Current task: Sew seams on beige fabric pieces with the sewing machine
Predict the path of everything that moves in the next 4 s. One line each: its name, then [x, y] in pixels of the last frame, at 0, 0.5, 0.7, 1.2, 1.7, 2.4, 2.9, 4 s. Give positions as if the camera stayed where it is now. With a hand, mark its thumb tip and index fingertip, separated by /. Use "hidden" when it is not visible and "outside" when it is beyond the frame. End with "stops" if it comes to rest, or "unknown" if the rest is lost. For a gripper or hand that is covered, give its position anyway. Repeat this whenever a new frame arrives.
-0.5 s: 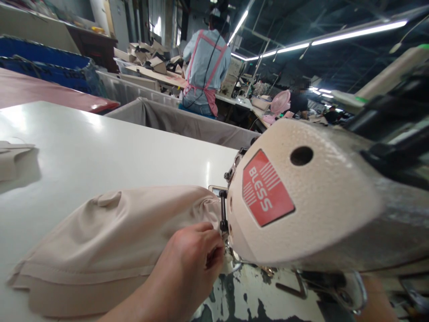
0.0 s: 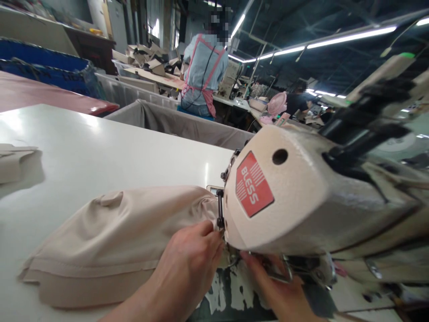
beige fabric piece: [121, 241] [121, 241] [121, 241] [121, 241] [132, 247] [105, 266] [127, 246] [131, 245]
left hand: [216, 238]/[217, 257] [221, 240]/[227, 254] [215, 238]/[221, 252] [270, 249]/[306, 267] [202, 318]/[217, 294] [187, 285]/[215, 251] [204, 280]/[220, 257] unknown

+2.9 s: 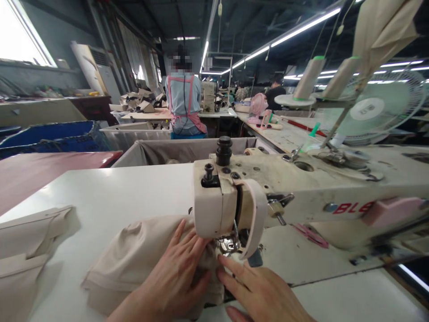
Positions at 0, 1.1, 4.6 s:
beige fabric piece: [144, 261] [147, 260] [146, 280]
right hand: [228, 307]/[218, 275] [240, 291]/[227, 285] outside/[229, 320]

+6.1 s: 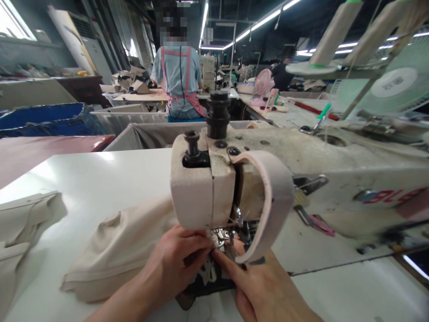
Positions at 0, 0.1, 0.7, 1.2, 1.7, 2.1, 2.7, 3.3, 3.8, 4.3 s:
left hand: [207, 246]/[215, 250] [208, 247]/[215, 256] [207, 248]/[211, 261] [206, 241]/[208, 251] [206, 242]/[212, 249] [205, 241]/[209, 251] [206, 238]/[211, 248] [207, 240]/[212, 250] [206, 238]/[210, 246] [207, 238]/[210, 245]
right hand: [242, 283]/[214, 253] [242, 287]/[215, 259] [245, 280]/[215, 248] [246, 265]/[216, 245] [243, 266]/[217, 245] [244, 260]/[217, 245] [243, 260]/[216, 240] [241, 259]/[215, 240] [243, 261]/[215, 241] [245, 260]/[220, 251]

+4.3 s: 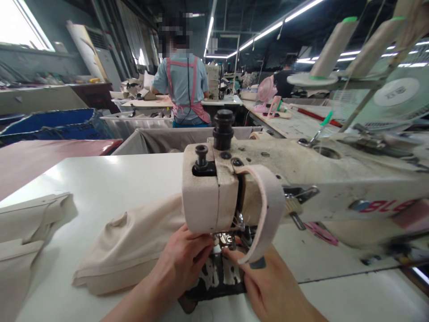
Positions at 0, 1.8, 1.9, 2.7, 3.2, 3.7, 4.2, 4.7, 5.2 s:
beige fabric piece: [136, 244] [140, 234] [139, 235] [135, 235] [114, 255] [152, 289] [158, 268] stops
left hand: [210, 242]/[212, 249] [208, 233]/[213, 243] [207, 233]/[212, 242] [185, 221]/[196, 224] [178, 296]/[174, 274] [192, 314]/[206, 295] [229, 240]/[222, 233] [222, 250]/[220, 251] [228, 255]/[233, 269]
right hand: [247, 265]/[223, 256] [253, 262]/[242, 270] [253, 263]/[243, 273] [256, 266]/[232, 256] [256, 267]/[232, 261] [254, 267]/[233, 263] [259, 262]/[241, 265] [260, 264]/[242, 265] [262, 264]/[242, 266]

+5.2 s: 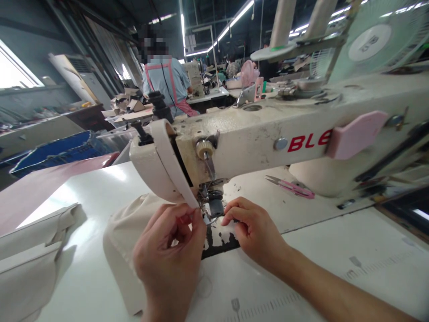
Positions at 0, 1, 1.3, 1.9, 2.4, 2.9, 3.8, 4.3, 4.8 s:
beige fabric piece: [131, 233] [131, 233] [131, 233] [131, 233] [131, 233] [131, 233] [126, 229] [142, 242] [103, 260]
left hand: [196, 214]/[200, 223] [167, 231]/[167, 235] [171, 225]/[173, 232] [169, 222]/[171, 228] [168, 223]/[170, 228] [169, 230]/[171, 228] [158, 246]/[174, 249] [176, 276]/[174, 274] [94, 258]/[119, 234]
right hand: [244, 226]/[224, 229] [245, 226]/[224, 230] [245, 226]/[225, 230] [212, 213]/[211, 213] [209, 209]/[209, 210] [217, 218]/[215, 221] [218, 236]/[217, 245] unknown

